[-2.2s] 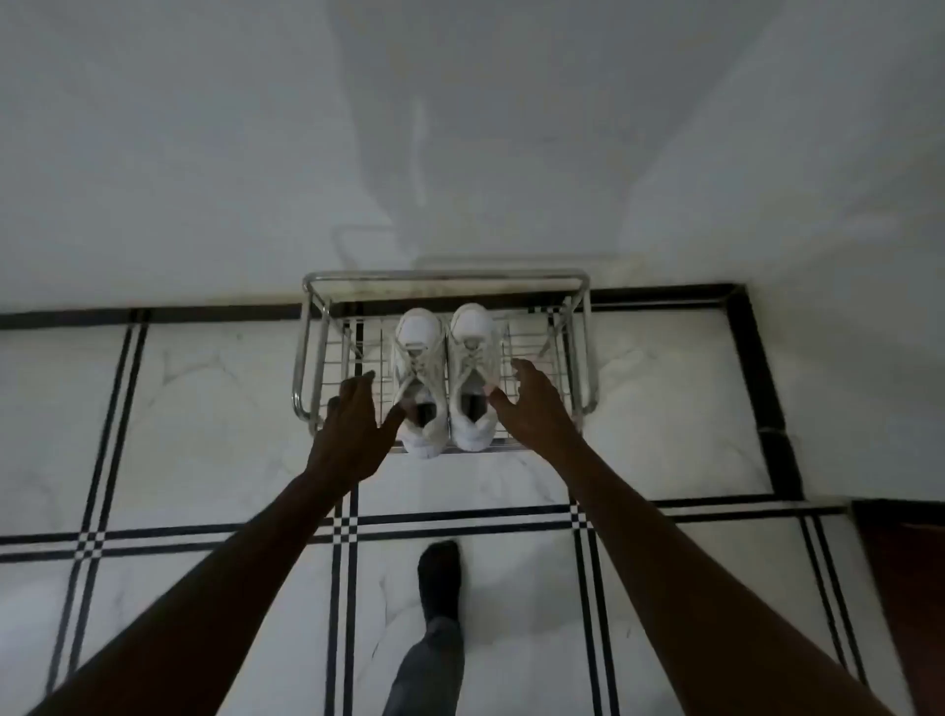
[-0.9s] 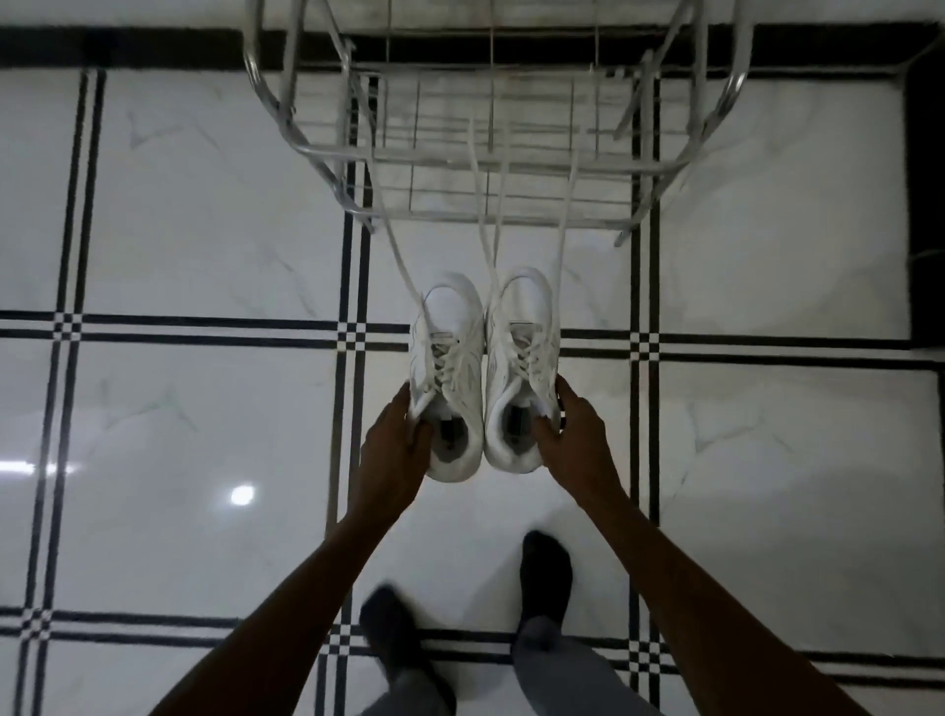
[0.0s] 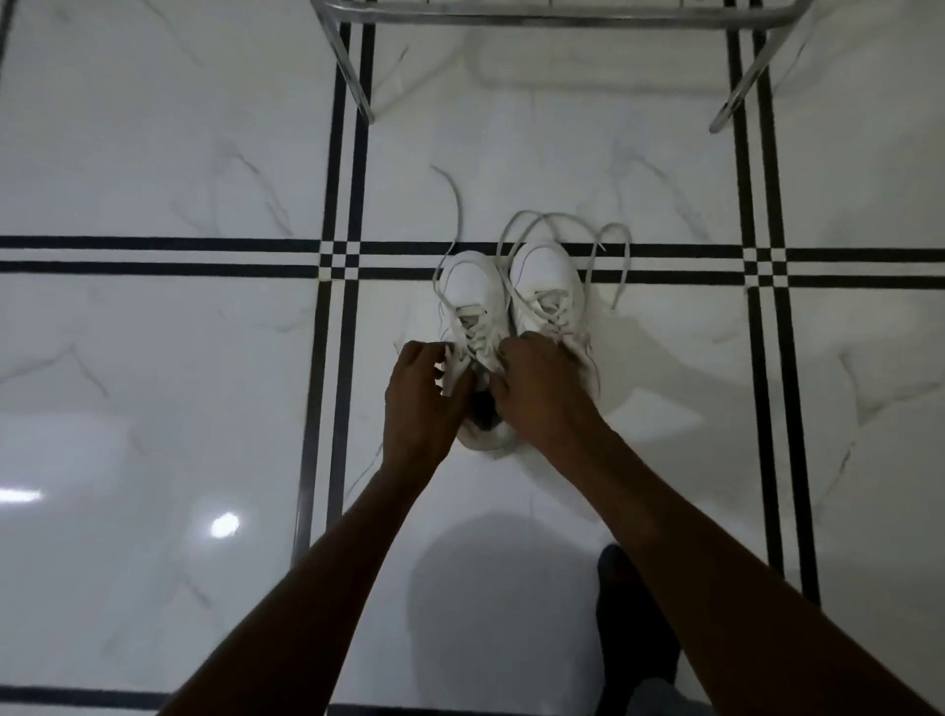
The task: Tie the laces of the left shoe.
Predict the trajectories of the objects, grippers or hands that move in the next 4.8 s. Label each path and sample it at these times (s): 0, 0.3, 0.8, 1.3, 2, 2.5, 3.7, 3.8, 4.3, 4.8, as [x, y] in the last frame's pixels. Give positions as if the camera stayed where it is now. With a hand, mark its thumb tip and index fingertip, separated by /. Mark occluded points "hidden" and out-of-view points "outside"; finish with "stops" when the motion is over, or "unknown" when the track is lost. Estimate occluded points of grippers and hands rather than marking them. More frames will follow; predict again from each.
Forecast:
white left sneaker: [477, 347] [475, 361] [462, 372] [459, 381] [453, 400] [455, 395] [463, 376] [463, 375] [461, 374] [452, 383]
left hand: [476, 367]/[459, 350] [463, 370]/[452, 343] [437, 353]/[435, 358] [439, 352]/[433, 349] [419, 318]/[430, 330] [423, 325]/[437, 351] [429, 369]/[427, 351] [436, 366]/[435, 363] [394, 389]/[414, 371] [398, 397]/[406, 388]
right hand: [489, 368]/[500, 359] [490, 365]/[498, 368] [466, 346]/[462, 341] [479, 327]/[475, 322] [427, 350]/[418, 354] [456, 340]/[454, 334] [502, 359]/[483, 355] [496, 351]/[483, 359] [497, 354]/[501, 352] [486, 364]/[491, 376]

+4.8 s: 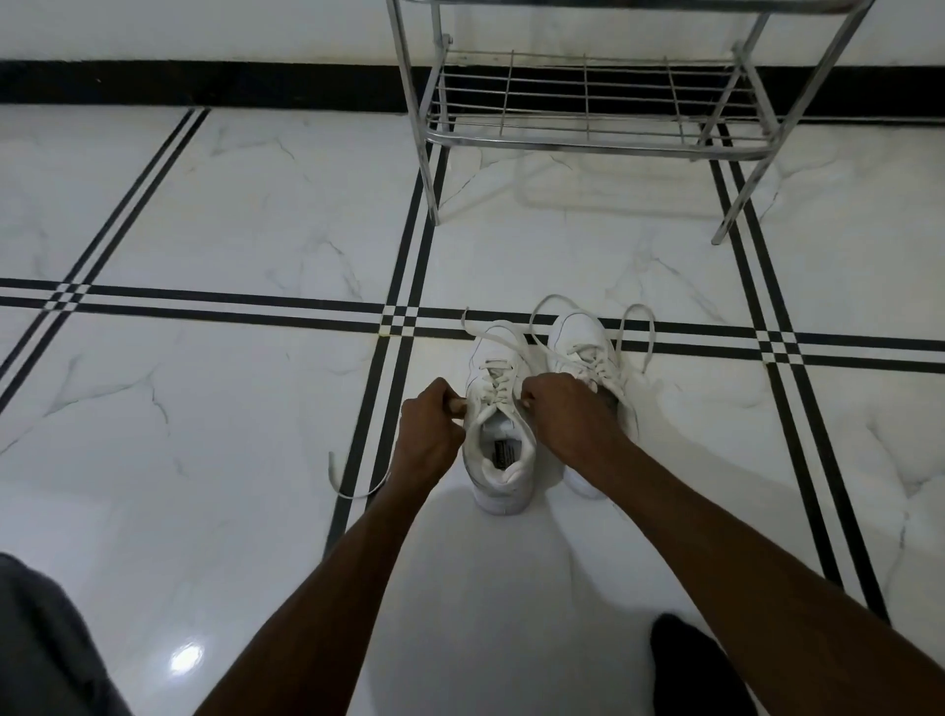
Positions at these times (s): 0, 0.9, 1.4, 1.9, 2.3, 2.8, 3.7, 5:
white left sneaker: [499, 415] [498, 421] [499, 420] [498, 420] [498, 419] [499, 420] [497, 421] [474, 423]
left hand: [447, 424]/[456, 415] [461, 341]/[476, 357] [472, 359]/[490, 339] [484, 368]/[490, 316] [486, 371]/[471, 341] [473, 387]/[494, 351] [436, 400]/[434, 406] [442, 397]/[448, 403]
right hand: [532, 397]/[535, 411] [520, 342]/[506, 352] [511, 363]/[516, 343] [488, 358]/[483, 360] [502, 357]/[493, 358] [500, 368]/[498, 366] [555, 444]/[584, 425] [500, 420]/[504, 403]

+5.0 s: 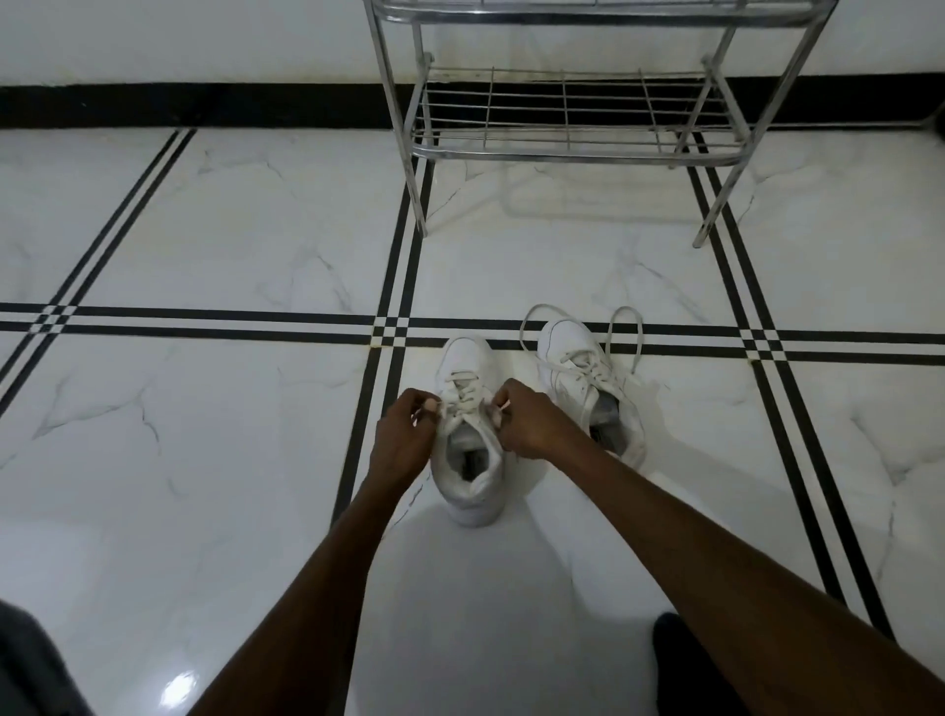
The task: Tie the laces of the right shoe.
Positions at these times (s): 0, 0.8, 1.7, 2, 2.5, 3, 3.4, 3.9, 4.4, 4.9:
white left sneaker: [468, 428] [437, 410] stops
white right sneaker: [589, 403] [600, 408] [571, 424] [569, 429] [575, 431] [569, 429] stops
left hand: [435, 404]/[442, 410] [600, 377]/[590, 385] [549, 388]/[543, 390] [550, 385]/[547, 395] [554, 338]/[563, 371] [542, 370]/[540, 349] [449, 352]/[448, 362] [515, 385]/[521, 376] [508, 410]/[524, 404] [519, 410]/[536, 412]
right hand: [494, 424]/[497, 408] [619, 376]/[623, 404] [596, 392]/[595, 389] [581, 380]/[583, 386] [548, 380]/[562, 399] [580, 369]/[585, 360] [632, 385]/[625, 398] [599, 411]/[604, 393] [608, 422]/[602, 415] [599, 414]/[593, 411]

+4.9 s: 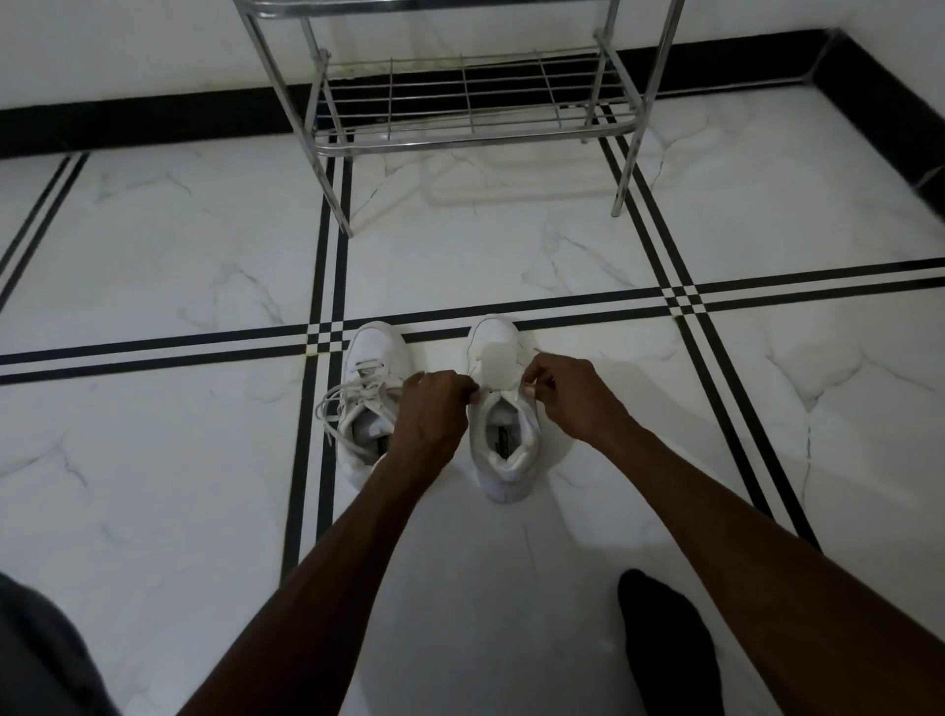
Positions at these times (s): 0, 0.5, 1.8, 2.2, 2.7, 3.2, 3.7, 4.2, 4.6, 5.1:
left hand: [457, 396]/[474, 395] [462, 403]/[460, 422] [495, 359]/[502, 336] [491, 359]/[466, 319] [475, 367]/[483, 337] [462, 370]/[463, 368] [426, 412]/[438, 404] [472, 396]/[480, 376] [449, 419]/[469, 412] [423, 372]/[396, 357]
right hand: [535, 388]/[528, 386] [549, 391]/[546, 401] [511, 359]/[501, 360] [506, 334]/[496, 352] [502, 367]/[504, 358] [532, 369]/[545, 369] [567, 388]/[586, 405] [532, 388]/[524, 383] [568, 404]/[551, 399] [517, 399]/[531, 384]

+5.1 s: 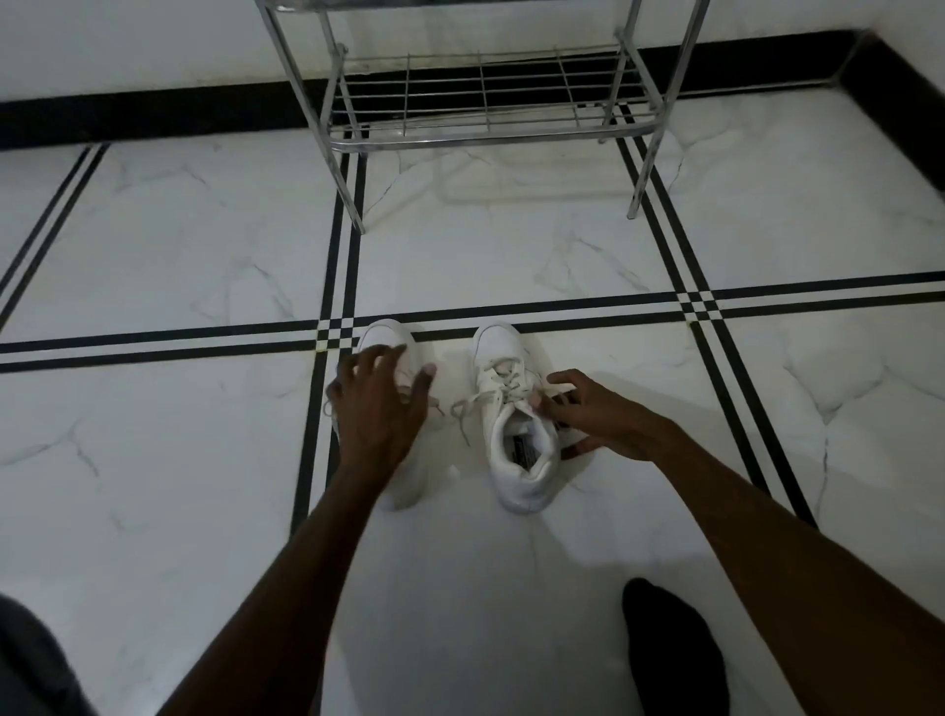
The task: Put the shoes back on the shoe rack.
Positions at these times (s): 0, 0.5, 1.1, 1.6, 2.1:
white left sneaker: [384, 412] [412, 411] [451, 205] outside outside
white right sneaker: [514, 416] [488, 397] [563, 192] outside outside
left hand: [431, 372]/[405, 355] [398, 427]/[400, 408] [423, 230]/[417, 228] outside outside
right hand: [525, 401]/[540, 386] [499, 400]/[510, 400] [590, 210]/[593, 193] outside outside

